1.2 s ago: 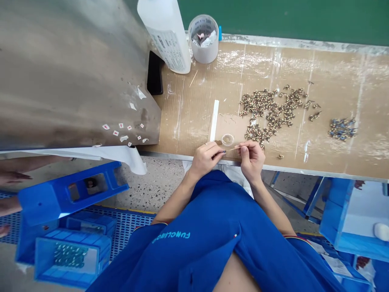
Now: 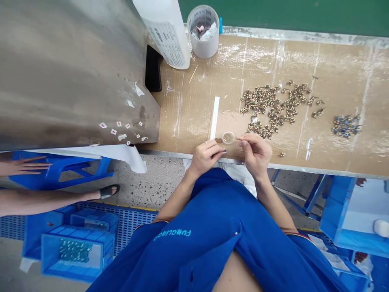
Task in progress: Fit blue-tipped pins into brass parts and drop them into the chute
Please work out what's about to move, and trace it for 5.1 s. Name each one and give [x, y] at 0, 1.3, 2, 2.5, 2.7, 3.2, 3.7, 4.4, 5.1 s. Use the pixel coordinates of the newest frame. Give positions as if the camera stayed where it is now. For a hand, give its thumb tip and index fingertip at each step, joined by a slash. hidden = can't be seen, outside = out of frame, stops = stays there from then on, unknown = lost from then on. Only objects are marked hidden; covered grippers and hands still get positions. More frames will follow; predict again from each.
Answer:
blue-tipped pin: [225, 152] [231, 157] [231, 156] [231, 155] [230, 156] [232, 153] [229, 156] [229, 154] hidden
small brass part: [282, 154] [242, 152] [234, 155] [233, 155] [231, 155] [234, 152] [231, 155] [231, 154] [296, 136]
left hand: [226, 151]/[224, 153] [231, 156]/[228, 157] [231, 155]/[228, 157] [231, 155]/[227, 158] [230, 155]/[227, 158] [232, 154]/[230, 155] [230, 154]/[226, 159] [230, 154]/[226, 159] [212, 151]/[214, 154]
right hand: [241, 141]/[235, 142] [241, 153]/[239, 152] [234, 156]/[234, 156] [233, 157]/[234, 161] [232, 156]/[233, 161] [235, 154]/[234, 154] [233, 154]/[235, 161] [231, 155]/[233, 159] [292, 137]/[288, 139]

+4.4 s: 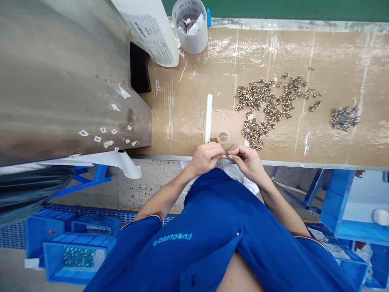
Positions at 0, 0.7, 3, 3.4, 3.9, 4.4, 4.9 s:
thin wooden toothpick: hidden hidden hidden hidden [224, 138] [228, 137] [233, 136]
small brass part: [227, 153] [292, 131] hidden hidden hidden hidden hidden
blue-tipped pin: hidden hidden [180, 166] [222, 155] [220, 150] stops
left hand: [226, 154]/[223, 159] [207, 152]/[209, 154] [180, 177]/[183, 166] [223, 156]/[219, 157] [222, 150]/[218, 151] stops
right hand: [228, 155]/[229, 159] [289, 133]/[285, 135] [329, 130]/[335, 132] [246, 153]/[251, 141] [227, 140]/[224, 141] [221, 136]/[217, 138] [239, 135]/[233, 137]

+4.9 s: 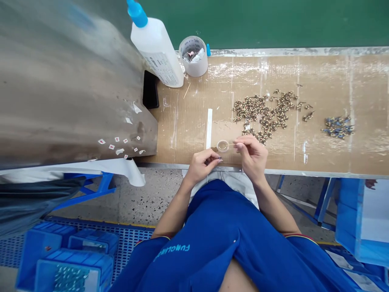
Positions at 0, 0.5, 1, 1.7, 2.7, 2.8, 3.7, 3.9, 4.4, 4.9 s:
thin wooden toothpick: [231, 144] [229, 156] [227, 157] [230, 150] hidden hidden hidden hidden hidden hidden
small brass part: hidden hidden hidden hidden hidden hidden [273, 134] [273, 136] [229, 159] [225, 158]
right hand: [236, 144]/[231, 145] [238, 152]/[234, 152] [233, 155]/[229, 155] [238, 149]/[232, 149] [272, 135]/[270, 135] [271, 134]/[269, 135] [275, 135]/[275, 137] [274, 137]/[272, 137] [230, 162]/[228, 162] [226, 161]/[224, 162]

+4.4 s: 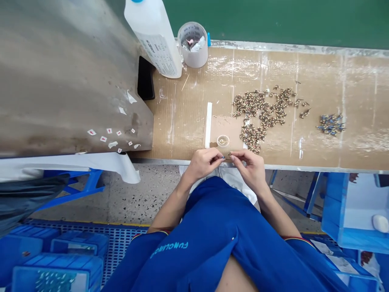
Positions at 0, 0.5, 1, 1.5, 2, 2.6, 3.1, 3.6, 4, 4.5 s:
small brass part: [230, 154] [226, 153] [225, 157] [223, 158] [225, 155] [223, 159] [224, 155] [223, 157] [222, 157] [227, 156]
right hand: [231, 157]/[229, 157] [226, 156]/[224, 157] [224, 159]/[225, 161] [224, 158]/[225, 164] [226, 157]/[225, 158] [224, 158]/[226, 165] [225, 157]/[224, 158] [224, 158]/[225, 163] [223, 158]/[225, 162] [229, 157]/[226, 159]

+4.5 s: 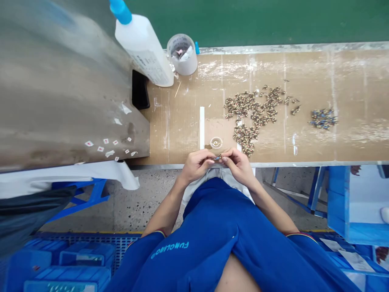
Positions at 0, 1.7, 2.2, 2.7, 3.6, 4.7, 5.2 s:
thin wooden toothpick: hidden hidden hidden hidden [220, 148] [217, 141] [217, 147]
right hand: [221, 158]/[220, 160] [324, 120]/[316, 118] [320, 121]/[313, 120] [328, 123]/[322, 124] [223, 146]/[222, 141] [219, 140]/[216, 143] [223, 145]/[221, 149]

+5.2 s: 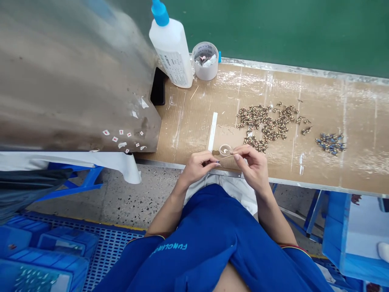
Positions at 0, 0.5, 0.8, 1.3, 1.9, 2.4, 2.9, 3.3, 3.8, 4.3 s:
thin wooden toothpick: [228, 154] [223, 159] [223, 159] [222, 159] hidden hidden hidden hidden hidden hidden
small brass part: hidden hidden hidden hidden hidden [251, 128] [259, 133] [226, 164] [220, 164] [220, 165]
right hand: [235, 153]/[232, 157] [230, 157]/[228, 161] [228, 158]/[226, 162] [229, 158]/[227, 160] [237, 150]/[236, 145] [252, 130]/[247, 130] [257, 135]/[257, 136] [225, 165]/[224, 165] [219, 166]/[218, 167] [220, 168]/[219, 170]

